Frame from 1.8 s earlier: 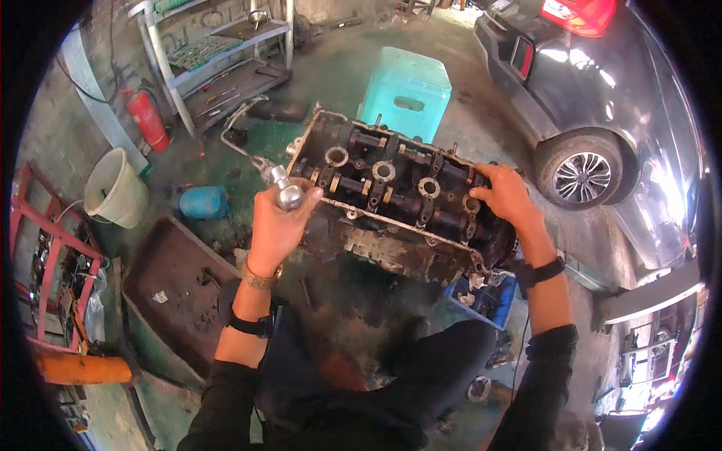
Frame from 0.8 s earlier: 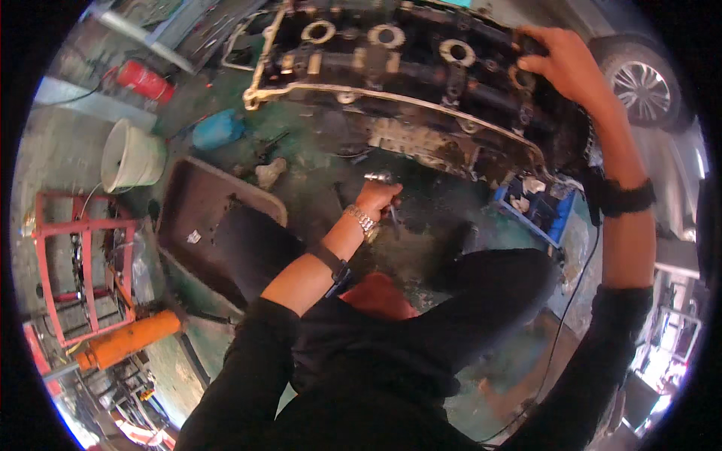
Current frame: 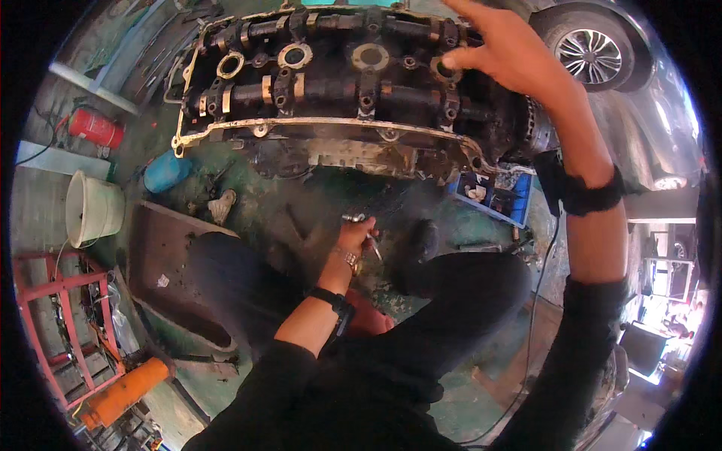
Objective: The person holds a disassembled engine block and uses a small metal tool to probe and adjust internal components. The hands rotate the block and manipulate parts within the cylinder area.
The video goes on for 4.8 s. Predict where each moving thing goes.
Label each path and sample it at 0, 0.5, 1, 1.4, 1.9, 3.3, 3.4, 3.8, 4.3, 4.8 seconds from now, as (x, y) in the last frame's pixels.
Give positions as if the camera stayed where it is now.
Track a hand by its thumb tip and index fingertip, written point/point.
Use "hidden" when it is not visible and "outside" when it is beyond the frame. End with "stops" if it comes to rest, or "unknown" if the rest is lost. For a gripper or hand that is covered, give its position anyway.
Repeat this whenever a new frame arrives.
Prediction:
chrome ratchet wrench: (365, 230) (432, 211) (476, 196) (506, 196) (472, 200) hidden hidden hidden hidden hidden
camshaft bearing cap: (371, 23) (371, 23) (371, 23) (371, 23) (371, 23) (384, 18) (382, 19) (398, 11) outside (368, 3)
left hand: (373, 218)/(372, 226) (413, 188)/(424, 198) (474, 177)/(489, 188) (471, 215)/(474, 221) (305, 158)/(311, 143) (190, 96)/(189, 97) stops
right hand: (451, 48)/outside (547, 187)/(545, 181) (496, 207)/(492, 219) (511, 207)/(513, 216) (478, 206)/(485, 209) (394, 49)/(391, 15) (392, 49)/(390, 15) (404, 40)/(398, 5) (434, 19)/outside (472, 55)/outside

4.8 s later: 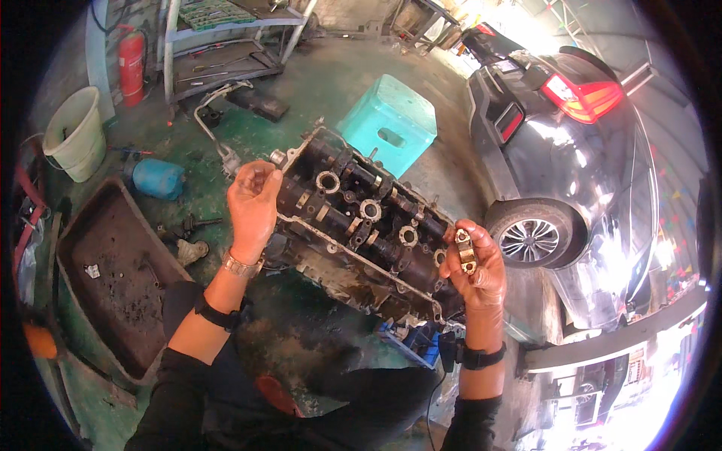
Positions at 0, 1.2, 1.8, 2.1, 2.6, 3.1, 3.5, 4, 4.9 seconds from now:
camshaft bearing cap: (465, 250) (424, 213) hidden hidden hidden hidden hidden hidden hidden
right hand: (480, 279)/(458, 219) (417, 229)/(425, 206) (395, 203)/(407, 175) (380, 202)/(391, 177) stops

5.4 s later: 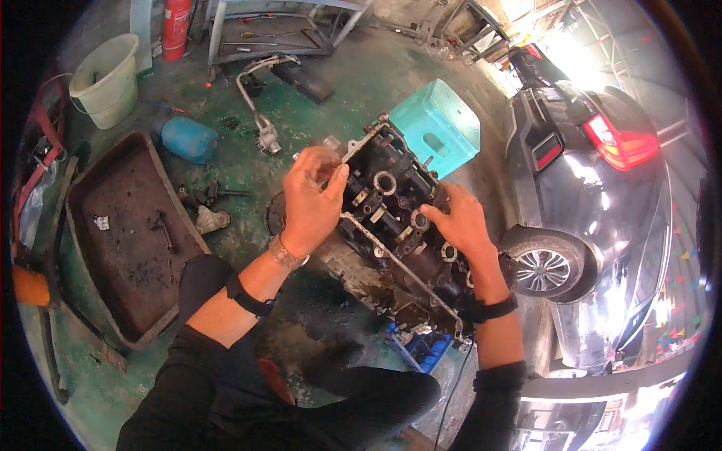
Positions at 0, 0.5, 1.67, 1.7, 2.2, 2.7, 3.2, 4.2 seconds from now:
left hand: (344, 169)/(338, 164) (344, 167)/(340, 163) (341, 169)/(330, 161) (341, 168)/(330, 160) (337, 167)/(329, 158) (320, 156)/(316, 150) (307, 145)/(303, 140) (304, 144)/(301, 136)
right hand: (426, 210)/(441, 190) (427, 209)/(441, 187) (421, 204)/(448, 197) (422, 204)/(448, 197) (424, 205)/(445, 199) (406, 209)/(437, 201) (406, 204)/(426, 194) (406, 203)/(425, 194)

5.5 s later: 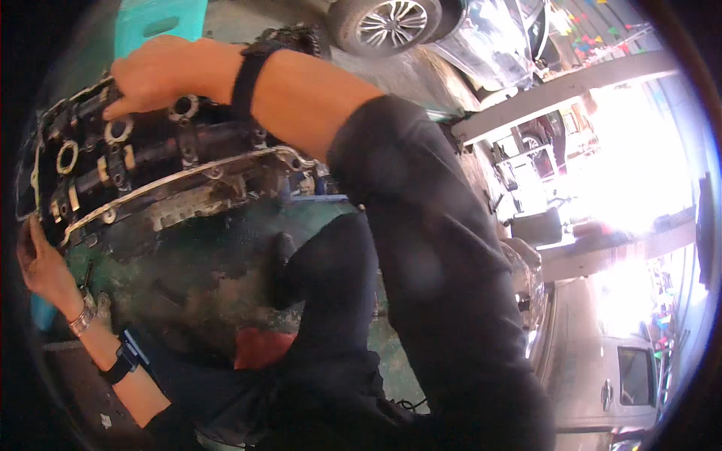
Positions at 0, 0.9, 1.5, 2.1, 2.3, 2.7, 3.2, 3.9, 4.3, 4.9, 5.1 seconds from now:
left hand: (32, 225)/(28, 216) (34, 221)/(31, 220) (45, 199)/(38, 206) (46, 199)/(37, 208) (46, 199)/(38, 207) (48, 198)/(39, 205) (45, 198)/(36, 204) (45, 200)/(37, 206) (47, 203)/(40, 206) (62, 151)/(54, 143) (64, 144)/(56, 136)
right hand: (110, 127)/(137, 86) (110, 135)/(124, 77) (134, 102)/(148, 58) (128, 101)/(146, 55) (98, 106)/(111, 60) (77, 124)/(99, 74) (78, 125)/(98, 75) (98, 93)/(100, 41) (290, 92)/(308, 43) (285, 106)/(303, 59) (284, 109)/(302, 60)

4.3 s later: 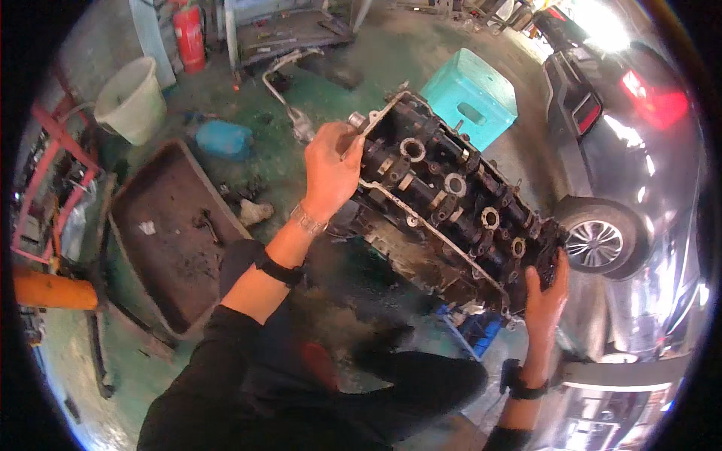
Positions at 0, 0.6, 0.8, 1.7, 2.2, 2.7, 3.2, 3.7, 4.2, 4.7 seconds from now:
left hand: (360, 141)/(352, 132) (404, 138)/(401, 123) (405, 134)/(403, 120) (415, 129)/(412, 118) (408, 118)/(404, 107) (376, 89)/(371, 79) (343, 69)/(353, 63) (334, 60)/(343, 56) (372, 88)/(371, 77) (399, 115)/(394, 105)
right hand: (532, 269)/(560, 248) (521, 272)/(551, 255) (519, 273)/(550, 255) (518, 275)/(549, 256) (559, 302)/(571, 291) (454, 389)/(448, 390) (370, 407)/(368, 412) (358, 403)/(351, 410) (376, 400)/(375, 399) (445, 331)/(441, 334)

